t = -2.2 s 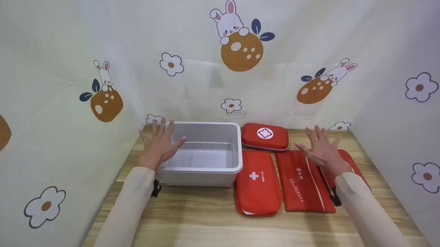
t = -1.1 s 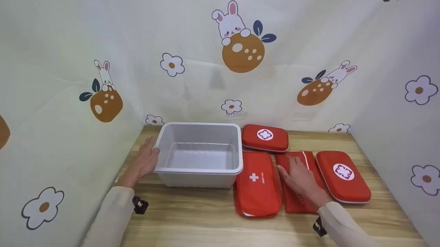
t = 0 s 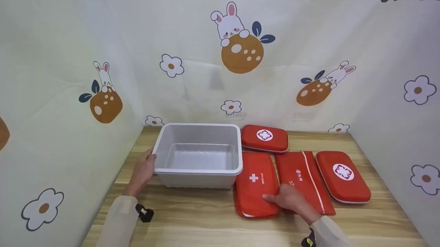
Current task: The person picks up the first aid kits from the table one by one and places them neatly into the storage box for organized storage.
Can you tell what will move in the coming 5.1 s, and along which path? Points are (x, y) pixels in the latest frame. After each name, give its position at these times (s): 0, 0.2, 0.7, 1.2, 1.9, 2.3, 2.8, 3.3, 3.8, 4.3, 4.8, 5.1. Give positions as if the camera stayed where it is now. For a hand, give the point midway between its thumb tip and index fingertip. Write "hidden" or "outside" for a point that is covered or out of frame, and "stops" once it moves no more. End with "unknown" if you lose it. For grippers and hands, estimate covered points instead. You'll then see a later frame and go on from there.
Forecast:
red soft first aid pouch with white cross: (257, 185) (257, 185) (256, 185) (258, 182) (263, 172) (267, 169) (273, 159) (278, 151) (279, 141) (260, 142) (240, 143) (231, 143)
right hand: (266, 200) (264, 199) (266, 194) (267, 189) (277, 176) (281, 168) (293, 160) (300, 150) (304, 142) (284, 140) (268, 141) (256, 136)

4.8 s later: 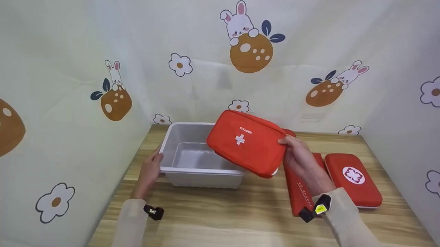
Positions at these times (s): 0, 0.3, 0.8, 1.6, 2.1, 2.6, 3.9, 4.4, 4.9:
red soft first aid pouch with white cross: (247, 143) (238, 143) (224, 143) (208, 146) (204, 149) (204, 154) (207, 160) stops
right hand: (275, 142) (264, 137) (249, 132) (230, 131) (224, 135) (221, 139) (229, 137) (252, 140) (286, 149)

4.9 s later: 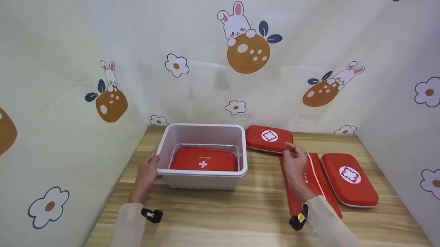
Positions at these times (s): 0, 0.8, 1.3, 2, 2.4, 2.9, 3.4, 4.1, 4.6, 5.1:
red hard first aid case with round emblem: (349, 177) (349, 177) (349, 177) (349, 177) (350, 177) (349, 176) (349, 173) (348, 170) (341, 165) (329, 160)
right hand: (283, 149) (338, 180) (366, 189) (362, 201) (364, 199) (364, 194) unknown

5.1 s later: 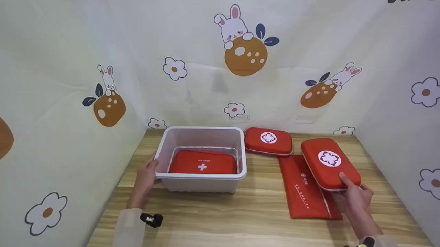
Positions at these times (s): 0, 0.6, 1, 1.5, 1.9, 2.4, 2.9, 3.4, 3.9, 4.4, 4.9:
red hard first aid case with round emblem: (327, 162) (312, 157) (305, 154) (290, 149) (270, 144) (246, 141) (231, 139) (212, 145) (201, 150) (197, 155) (197, 157)

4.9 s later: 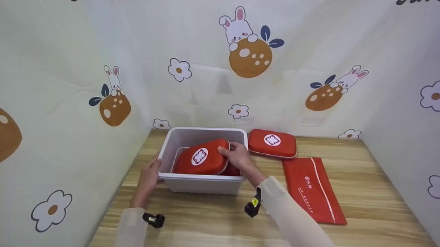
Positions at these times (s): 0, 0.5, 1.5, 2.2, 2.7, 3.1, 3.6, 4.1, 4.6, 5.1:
right hand: (220, 148) (221, 155) (245, 147) (276, 149) (290, 149) (288, 151) (284, 155) (283, 155) (282, 152) (282, 147)

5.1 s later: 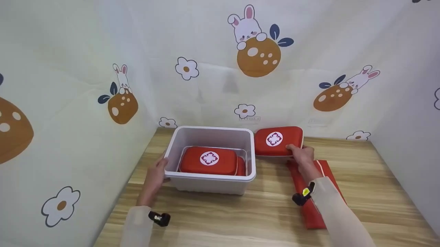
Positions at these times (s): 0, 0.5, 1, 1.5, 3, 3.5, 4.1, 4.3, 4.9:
red hard first aid case with round emblem: (276, 141) (280, 140) (286, 137) (288, 134) (231, 140) (218, 145) (211, 150) (211, 152) (210, 155)
right hand: (288, 148) (294, 147) (303, 147) (310, 144) (250, 147) (241, 145) (233, 148) (232, 150) (227, 160)

